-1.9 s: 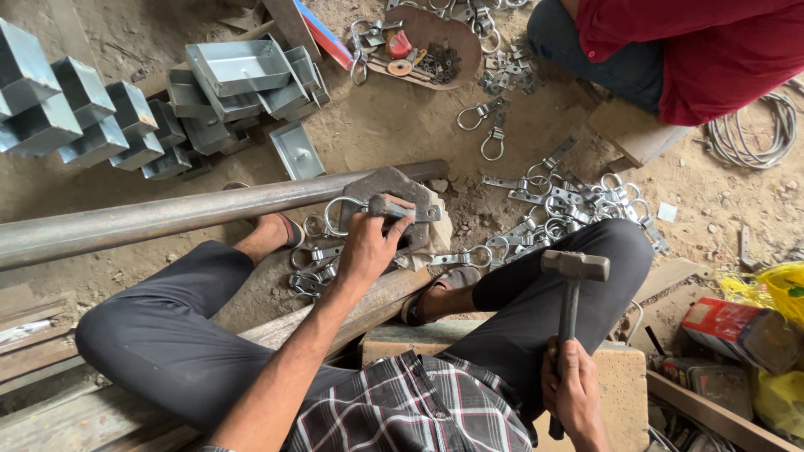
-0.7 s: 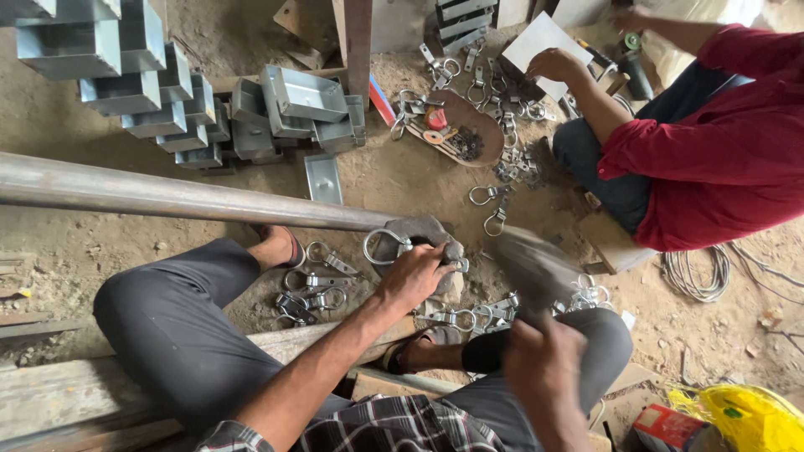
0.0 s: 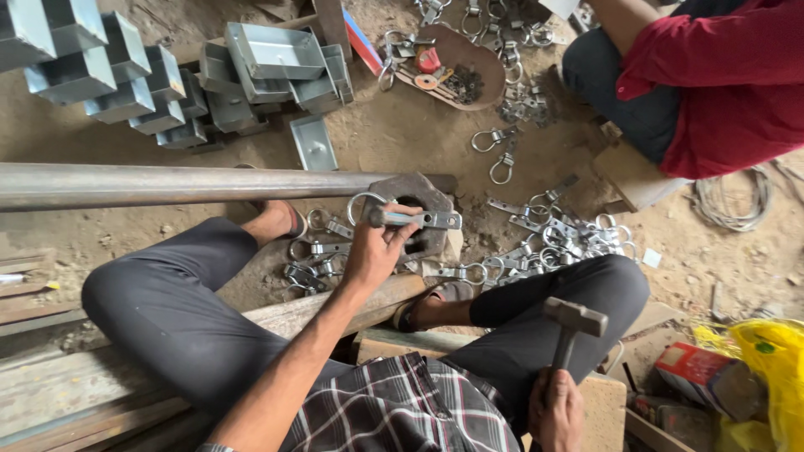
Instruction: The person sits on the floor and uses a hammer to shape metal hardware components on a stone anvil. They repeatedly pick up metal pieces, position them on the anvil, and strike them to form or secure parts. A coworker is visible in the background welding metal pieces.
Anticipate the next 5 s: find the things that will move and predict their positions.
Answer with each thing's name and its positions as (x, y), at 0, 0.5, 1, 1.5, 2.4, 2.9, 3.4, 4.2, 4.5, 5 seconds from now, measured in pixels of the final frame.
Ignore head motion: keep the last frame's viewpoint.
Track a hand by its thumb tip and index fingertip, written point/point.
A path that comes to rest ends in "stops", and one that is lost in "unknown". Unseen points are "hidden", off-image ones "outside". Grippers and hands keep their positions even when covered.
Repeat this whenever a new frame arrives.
small sledge hammer: (565, 348) (562, 336) (562, 336) (563, 339) (562, 340) (561, 338) (536, 312) (490, 224) (573, 310) (570, 335)
steel punch: (391, 218) (407, 204) (407, 205) (413, 205) (412, 205) (417, 204) (425, 206) (435, 203) (410, 205) (407, 212)
left hand: (416, 223)/(416, 212) (430, 214)/(429, 204) (428, 215)/(427, 206) (432, 216)/(430, 207) (434, 213)/(431, 205) (435, 215)/(432, 205) (440, 217)/(436, 209) (436, 216)/(430, 215) (424, 213)/(423, 206) (428, 218)/(428, 205)
right hand: (566, 368)/(539, 380) (568, 359)/(541, 373) (565, 357)/(540, 373) (566, 358)/(542, 376) (567, 359)/(541, 376) (566, 359)/(540, 376) (536, 333)/(526, 357) (489, 255)/(484, 275) (571, 337)/(543, 354) (572, 358)/(546, 370)

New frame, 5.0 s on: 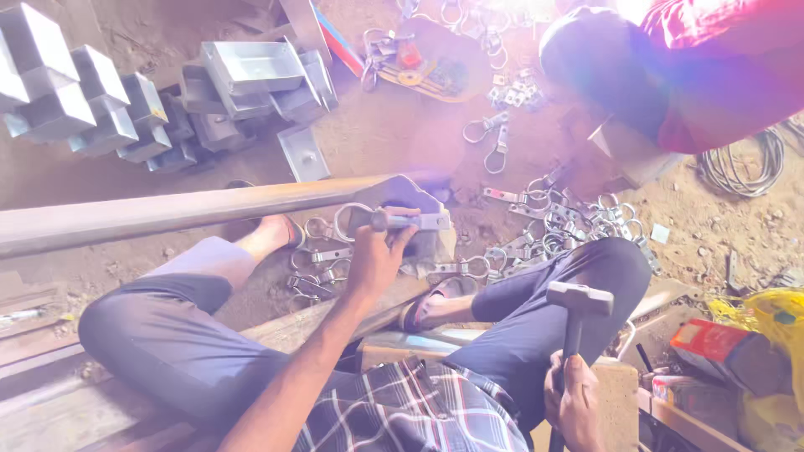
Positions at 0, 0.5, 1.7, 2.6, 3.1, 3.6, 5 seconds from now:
small sledge hammer: (573, 333) (573, 334) (561, 323) (464, 280) (547, 328) (537, 331) (509, 285)
steel punch: (393, 222) (389, 226) (408, 221) (415, 221) (375, 214) (393, 206) (415, 197)
right hand: (576, 356)/(551, 370) (578, 355)/(552, 370) (562, 348)/(540, 365) (471, 320)/(470, 323) (543, 355)/(522, 368) (538, 356)/(520, 372) (515, 315)/(507, 335)

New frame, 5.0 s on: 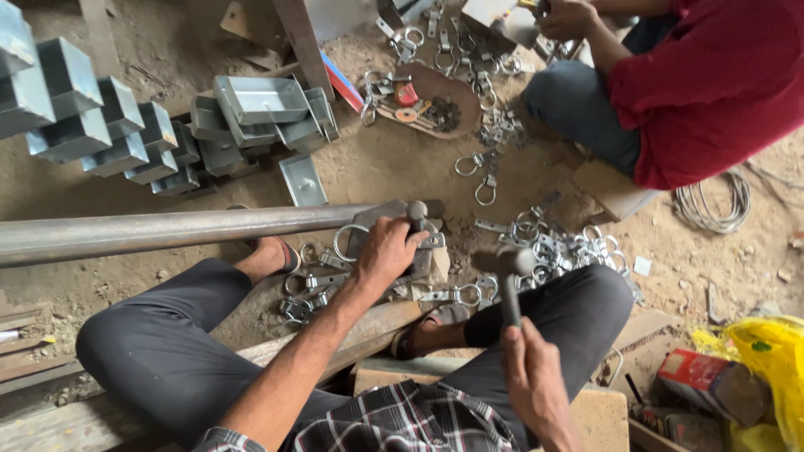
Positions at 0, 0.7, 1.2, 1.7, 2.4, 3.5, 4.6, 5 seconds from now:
small sledge hammer: (509, 299) (529, 307) (551, 354) (549, 353) (546, 354) (449, 245) (552, 351) (553, 350)
steel punch: (418, 216) (403, 211) (392, 232) (394, 225) (404, 226) (426, 225) (390, 238) (399, 241)
right hand: (515, 327)/(507, 348) (533, 338)/(520, 360) (557, 380)/(534, 392) (556, 377)/(531, 392) (551, 379)/(529, 396) (450, 271)/(464, 270) (554, 371)/(531, 383) (555, 370)/(531, 383)

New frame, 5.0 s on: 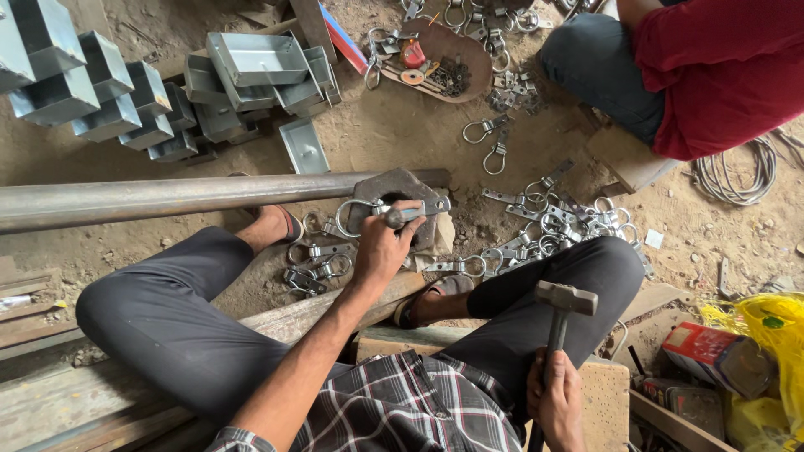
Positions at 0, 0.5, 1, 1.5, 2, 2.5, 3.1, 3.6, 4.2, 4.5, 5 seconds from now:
small sledge hammer: (558, 331) (516, 293) (481, 249) (555, 329) (552, 325) (550, 326) (512, 271) (441, 216) (549, 322) (537, 322) (536, 323)
steel punch: (403, 217) (429, 222) (427, 205) (378, 203) (392, 196) (405, 193) (416, 189) (424, 192) (366, 215) (373, 199) (396, 200)
left hand: (422, 217)/(419, 203) (421, 212)/(424, 210) (428, 209)/(423, 207) (401, 211)/(396, 201) (417, 202)/(409, 193) (421, 200)/(416, 193) (426, 198)/(417, 193) (429, 200)/(422, 197) (390, 213)/(392, 204) (396, 204)/(397, 198) (412, 212)/(401, 222)
right hand: (558, 351)/(533, 363) (512, 326)/(515, 331) (479, 281)/(473, 292) (553, 350)/(529, 362) (557, 346)/(532, 358) (554, 347)/(531, 363) (510, 294)/(500, 315) (448, 249)/(455, 247) (548, 348)/(525, 359) (541, 345)/(520, 358) (541, 343)/(520, 362)

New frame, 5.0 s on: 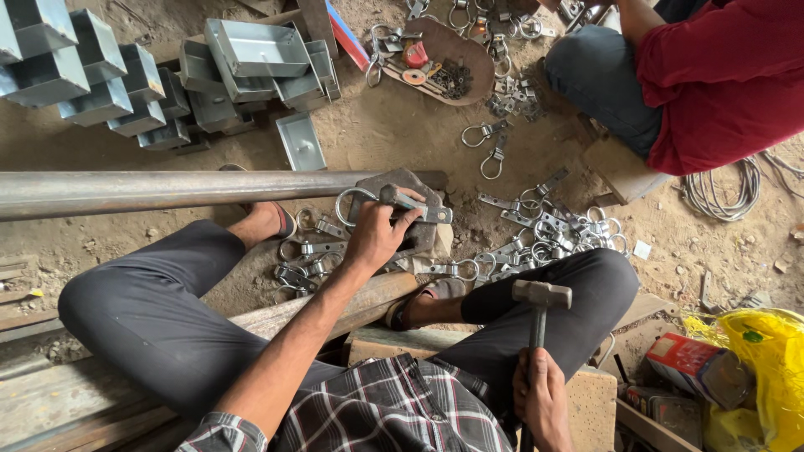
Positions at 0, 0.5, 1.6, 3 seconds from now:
small sledge hammer: (538, 328) (540, 326) (551, 235) (545, 334)
steel punch: (401, 198) (408, 195) (432, 191) (394, 197)
left hand: (417, 211)/(405, 221) (427, 207)/(421, 202) (432, 205)/(430, 189) (413, 209)/(411, 199)
right hand: (542, 348)/(520, 366) (545, 347)/(521, 363) (534, 289)/(518, 300) (549, 355)/(528, 375)

